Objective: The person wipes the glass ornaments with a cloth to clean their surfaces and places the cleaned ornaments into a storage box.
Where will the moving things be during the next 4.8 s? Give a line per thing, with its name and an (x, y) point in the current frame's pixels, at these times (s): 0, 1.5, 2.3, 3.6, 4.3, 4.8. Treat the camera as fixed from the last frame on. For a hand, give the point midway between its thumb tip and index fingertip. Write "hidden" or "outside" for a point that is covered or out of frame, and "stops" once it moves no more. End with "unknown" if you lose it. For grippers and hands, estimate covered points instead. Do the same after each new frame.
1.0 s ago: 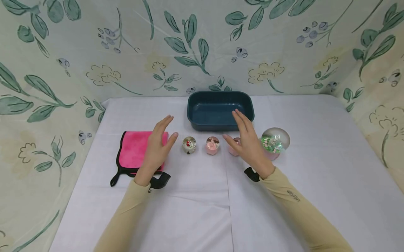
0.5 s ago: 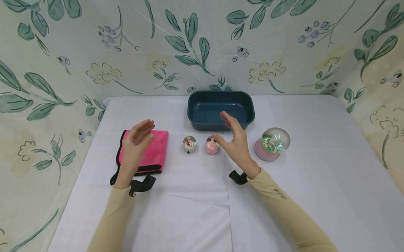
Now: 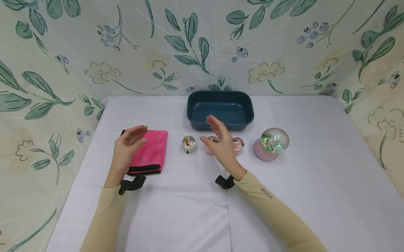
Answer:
pink cloth with black trim: (143, 152) (142, 151) (143, 152) (191, 143) (207, 144) (210, 144)
small Santa snow globe with white base: (189, 144) (189, 145) (186, 149) (219, 137) (223, 138) (225, 139)
left hand: (147, 132) (160, 148) (160, 149) (192, 133) (216, 134) (219, 138)
right hand: (209, 127) (190, 144) (188, 150) (221, 137) (227, 137) (228, 140)

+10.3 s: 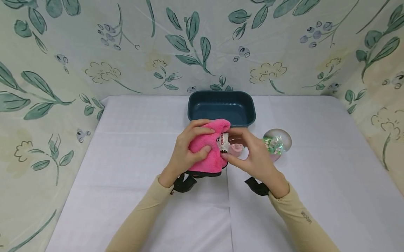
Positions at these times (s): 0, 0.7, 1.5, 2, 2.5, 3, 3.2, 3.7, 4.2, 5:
small Santa snow globe with white base: (223, 142) (227, 148) (226, 144) (227, 144) (231, 138) (240, 133) (241, 131) (238, 138) (232, 144) (232, 144)
left hand: (216, 140) (220, 145) (220, 147) (219, 145) (212, 138) (209, 136) (209, 136) (214, 138) (220, 136) (225, 147)
right hand: (228, 144) (233, 143) (232, 146) (236, 142) (243, 138) (245, 134) (245, 132) (242, 136) (234, 148) (234, 142)

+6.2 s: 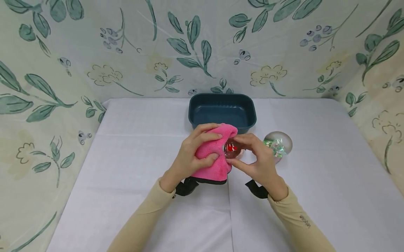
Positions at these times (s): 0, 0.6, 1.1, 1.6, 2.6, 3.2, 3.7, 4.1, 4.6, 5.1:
left hand: (223, 147) (220, 146) (226, 151) (218, 144) (219, 145) (222, 146) (226, 150) (222, 147) (223, 150) (230, 154)

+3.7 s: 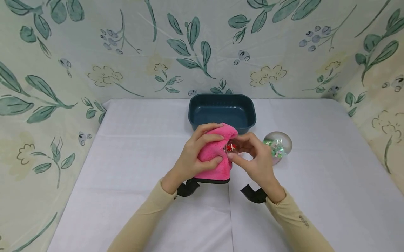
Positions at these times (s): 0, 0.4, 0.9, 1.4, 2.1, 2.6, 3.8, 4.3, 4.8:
pink cloth with black trim: (214, 153) (211, 152) (211, 154) (218, 152) (212, 148) (198, 146) (183, 149) stops
small Santa snow globe with white base: (230, 148) (227, 146) (228, 151) (235, 146) (228, 140) (227, 137) (204, 98) (202, 99) (202, 103)
left hand: (226, 150) (221, 147) (223, 150) (230, 154) (217, 143) (203, 137) (187, 139) stops
right hand: (234, 146) (231, 146) (232, 153) (237, 142) (234, 137) (233, 129) (208, 90) (205, 91) (204, 97)

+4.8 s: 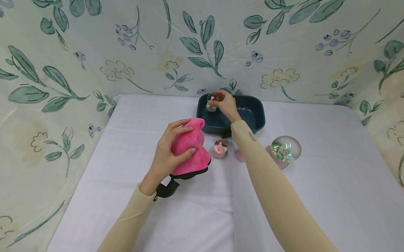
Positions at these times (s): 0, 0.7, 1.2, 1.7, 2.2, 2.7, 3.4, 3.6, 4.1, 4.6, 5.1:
pink cloth with black trim: (190, 149) (191, 150) (191, 151) (193, 150) (194, 150) (195, 150) (196, 151) (196, 151) (196, 150) (196, 150) (199, 149)
small snow globe with pink base: (220, 149) (220, 149) (220, 149) (220, 149) (220, 149) (220, 149) (220, 149) (222, 149) (218, 152) (230, 136) (242, 131)
right hand: (214, 97) (213, 102) (214, 100) (218, 90) (230, 99) (231, 128) (223, 147) (222, 149) (221, 153) (233, 138) (246, 133)

